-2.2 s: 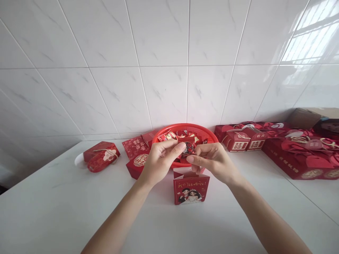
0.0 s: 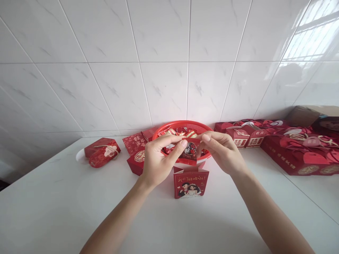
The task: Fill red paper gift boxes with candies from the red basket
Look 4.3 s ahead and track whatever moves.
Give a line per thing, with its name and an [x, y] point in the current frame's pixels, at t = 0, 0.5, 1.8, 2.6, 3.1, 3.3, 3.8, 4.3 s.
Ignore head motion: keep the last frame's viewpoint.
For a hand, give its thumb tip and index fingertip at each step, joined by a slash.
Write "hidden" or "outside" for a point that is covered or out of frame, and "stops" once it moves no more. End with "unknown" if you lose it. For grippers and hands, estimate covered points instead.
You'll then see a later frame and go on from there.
dark red candy packet: [190, 150] [189, 151] [192, 160] [195, 157] [194, 158] [192, 160] stops
left hand: [186, 142]/[189, 142] [185, 143]/[188, 143] [191, 148]/[191, 159] [189, 147]/[194, 151] [188, 146]/[190, 153] [187, 147]/[189, 157] [190, 148]/[192, 159] [193, 148]/[192, 160]
right hand: [200, 137]/[197, 147] [194, 146]/[195, 146] [192, 152]/[195, 154] [196, 144]/[195, 150] [194, 145]/[196, 152] [191, 149]/[194, 154] [191, 153]/[195, 156] [191, 154]/[193, 156]

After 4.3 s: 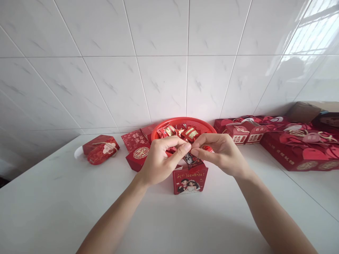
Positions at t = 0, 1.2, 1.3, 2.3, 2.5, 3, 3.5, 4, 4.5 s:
red bride-and-groom gift bag: [190, 179] [189, 176] [189, 176] [196, 171] [196, 171] [195, 173] [195, 171] [196, 167] [196, 163]
left hand: [191, 144]/[191, 156] [178, 165]/[183, 164] [175, 163]/[181, 165] [190, 148]/[189, 134] [190, 148]/[188, 135] [189, 148]/[187, 136] [187, 144]/[185, 143] [188, 145]/[188, 136] [187, 141]/[187, 143]
right hand: [189, 151]/[192, 153] [197, 160]/[192, 148] [198, 163]/[192, 149] [204, 147]/[200, 143] [204, 147]/[197, 142] [201, 144]/[197, 143] [205, 135]/[195, 142] [201, 139]/[198, 142] [203, 139]/[201, 144]

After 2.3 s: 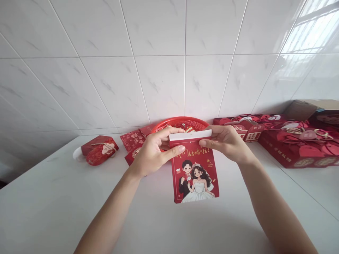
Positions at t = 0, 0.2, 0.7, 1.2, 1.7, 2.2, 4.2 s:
red bride-and-groom gift bag: [194, 169] [193, 169] [193, 171] [192, 169] [194, 165] [193, 162] [331, 180]
left hand: [188, 147]/[187, 133] [188, 147]/[186, 134] [187, 147]/[185, 135] [185, 143]/[183, 142] [186, 144]/[186, 135] [185, 140]/[186, 142] [191, 152]/[189, 158]
right hand: [201, 146]/[198, 142] [201, 146]/[195, 141] [199, 143]/[195, 142] [202, 134]/[193, 141] [198, 138]/[196, 141] [200, 138]/[199, 143] [255, 154]/[253, 156]

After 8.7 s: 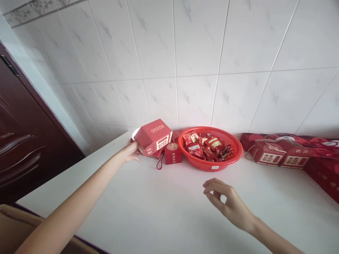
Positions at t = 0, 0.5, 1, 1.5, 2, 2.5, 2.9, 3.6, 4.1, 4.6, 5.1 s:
red gift box with white interior: hidden [154, 147] [188, 179] [198, 183] [204, 188] stops
right hand: [206, 191]/[204, 198] [203, 159]/[200, 157] [199, 176]/[211, 188] [224, 185]/[211, 170] [225, 187]/[212, 172] [224, 142]/[223, 144] [224, 134]/[224, 135] [224, 137]/[223, 137] [231, 132]/[232, 133] [231, 134]/[232, 133] [230, 135]/[232, 133]

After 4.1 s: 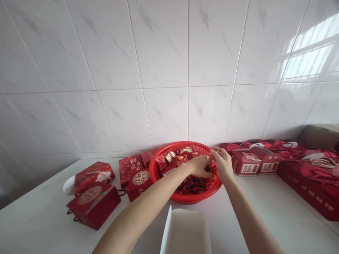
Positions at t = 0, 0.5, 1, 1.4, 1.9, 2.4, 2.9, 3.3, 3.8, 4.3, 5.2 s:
red and clear wrapped candy: hidden hidden hidden hidden hidden hidden [204, 152] [194, 153] [195, 156] [199, 158] [202, 157]
left hand: [213, 178]/[210, 170] [204, 171]/[203, 172] [193, 151]/[199, 147] [209, 178]/[212, 172] [212, 174]/[209, 171] [213, 176]/[208, 172] [200, 154]/[200, 159] [189, 158]/[187, 159] [186, 158]/[183, 154] [191, 163]/[194, 161] [185, 194]/[192, 183]
right hand: [211, 150]/[212, 149] [211, 151]/[212, 150] [210, 152]/[212, 150] [211, 153]/[212, 150] [210, 153]/[211, 151] [210, 153]/[210, 151] [210, 150]/[212, 148] [199, 149]/[200, 150] [197, 153]/[197, 156] [197, 155]/[198, 155] [202, 154]/[206, 155]

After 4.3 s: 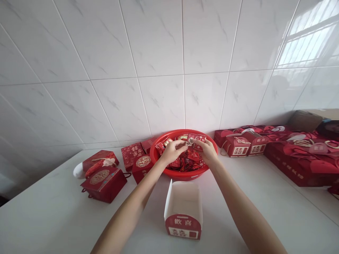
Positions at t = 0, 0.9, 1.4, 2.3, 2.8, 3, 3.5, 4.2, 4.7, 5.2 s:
small dark wrapped candy: hidden hidden hidden [178, 137] [178, 136] [180, 138] [183, 146] [183, 145] [187, 146] hidden
left hand: [188, 146]/[190, 145] [182, 173]/[188, 165] [185, 171]/[185, 166] [184, 142]/[181, 133] [186, 139]/[183, 131] [188, 142]/[186, 133] [186, 150]/[188, 146] [184, 146]/[185, 147] [188, 149]/[190, 147] [188, 170]/[195, 174]
right hand: [192, 139]/[194, 139] [197, 138]/[201, 139] [196, 140]/[200, 139] [195, 141]/[200, 139] [192, 142]/[198, 140] [188, 143]/[191, 141] [193, 142]/[197, 140] [195, 141]/[198, 140] stops

